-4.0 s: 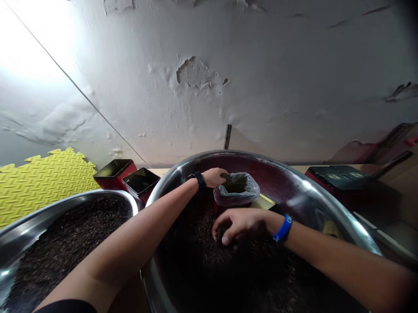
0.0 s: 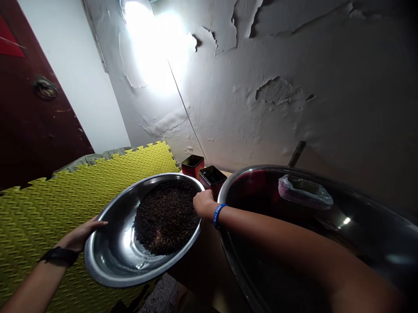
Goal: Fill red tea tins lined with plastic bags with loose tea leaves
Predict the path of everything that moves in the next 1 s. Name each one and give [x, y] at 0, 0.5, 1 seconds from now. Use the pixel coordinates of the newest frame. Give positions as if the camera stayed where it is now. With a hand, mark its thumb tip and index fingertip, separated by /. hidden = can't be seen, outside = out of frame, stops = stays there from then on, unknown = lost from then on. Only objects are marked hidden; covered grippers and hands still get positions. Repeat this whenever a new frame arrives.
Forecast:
smaller stainless steel basin: [147, 228] [117, 237] [252, 215]
right hand: [196, 207]/[194, 210] [194, 194]/[197, 195] [365, 153]/[372, 161]

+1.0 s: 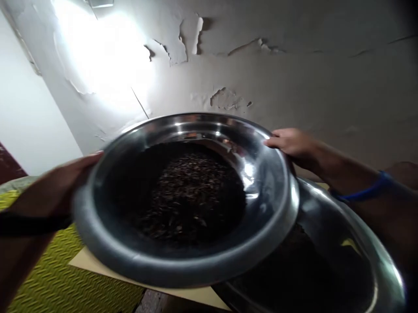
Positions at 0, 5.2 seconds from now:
smaller stainless steel basin: [186, 197] [74, 266]
right hand: [264, 143]/[269, 148] [161, 214]/[159, 216]

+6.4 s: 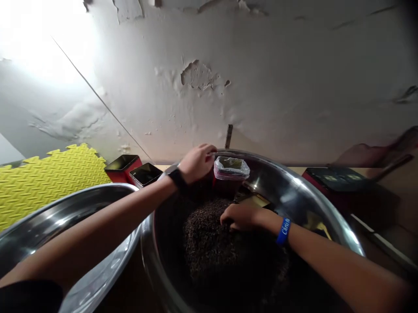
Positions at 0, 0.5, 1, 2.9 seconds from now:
red tea tin lined with a plastic bag: [231, 173] [230, 182] [230, 179] [232, 182]
left hand: [213, 157]/[217, 152] [224, 172]/[233, 171] stops
right hand: [234, 228]/[223, 226] [233, 196]/[226, 198] [223, 194]/[216, 190] [228, 224]/[217, 226]

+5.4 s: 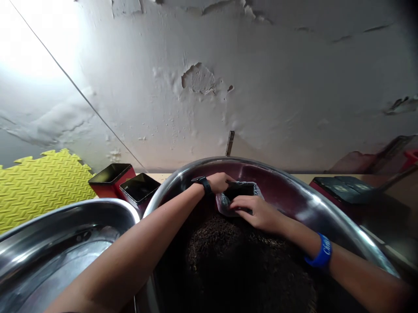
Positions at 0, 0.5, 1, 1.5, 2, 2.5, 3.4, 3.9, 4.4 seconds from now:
red tea tin lined with a plastic bag: [238, 195] [240, 200] [241, 201] [236, 198] [241, 200] [231, 187] [233, 199] [239, 198] [239, 200]
left hand: [229, 186]/[237, 185] [230, 186]/[237, 184] [229, 187]/[238, 185] [228, 187]/[238, 185] [229, 188]/[238, 186] [216, 178]/[223, 174] [228, 185]/[236, 184] [225, 187]/[233, 186] [225, 186]/[233, 186]
right hand: [238, 212]/[229, 211] [238, 283]/[219, 255] [231, 260]/[222, 257] [241, 200]/[238, 195] [224, 233]/[222, 234] [256, 266]/[245, 246] [241, 201]/[233, 201] unknown

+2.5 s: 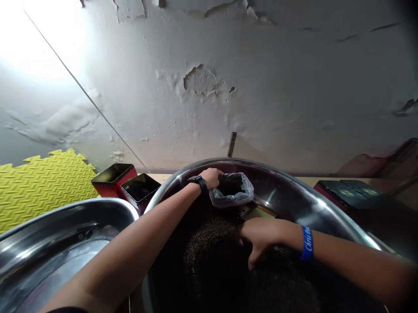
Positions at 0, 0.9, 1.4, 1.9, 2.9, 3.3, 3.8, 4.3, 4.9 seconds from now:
red tea tin lined with a plastic bag: [232, 190] [233, 202] [240, 201] [239, 202] [238, 203] [238, 202] [239, 203] [238, 203] [233, 206]
left hand: [216, 180]/[224, 176] [228, 187]/[237, 186] [225, 189]/[233, 188] [225, 188]/[233, 188] [225, 191]/[235, 190] [224, 189]/[231, 189] [225, 190]/[233, 190] [224, 190]/[232, 190] [227, 191]/[233, 191]
right hand: [255, 271]/[245, 251] [241, 204]/[233, 204] unknown

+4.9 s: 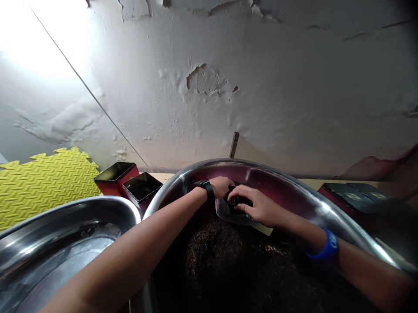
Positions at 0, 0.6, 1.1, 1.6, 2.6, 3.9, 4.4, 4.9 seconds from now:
red tea tin lined with a plastic bag: [235, 207] [240, 205] [241, 205] [232, 208] [240, 205] [241, 205] [238, 198] [236, 199]
right hand: [239, 209]/[229, 202] [236, 303]/[209, 262] [240, 304]/[228, 290] [238, 208]/[231, 200] [243, 302]/[222, 285] [247, 293]/[229, 282] [238, 234]/[230, 232] [238, 223]/[227, 213]

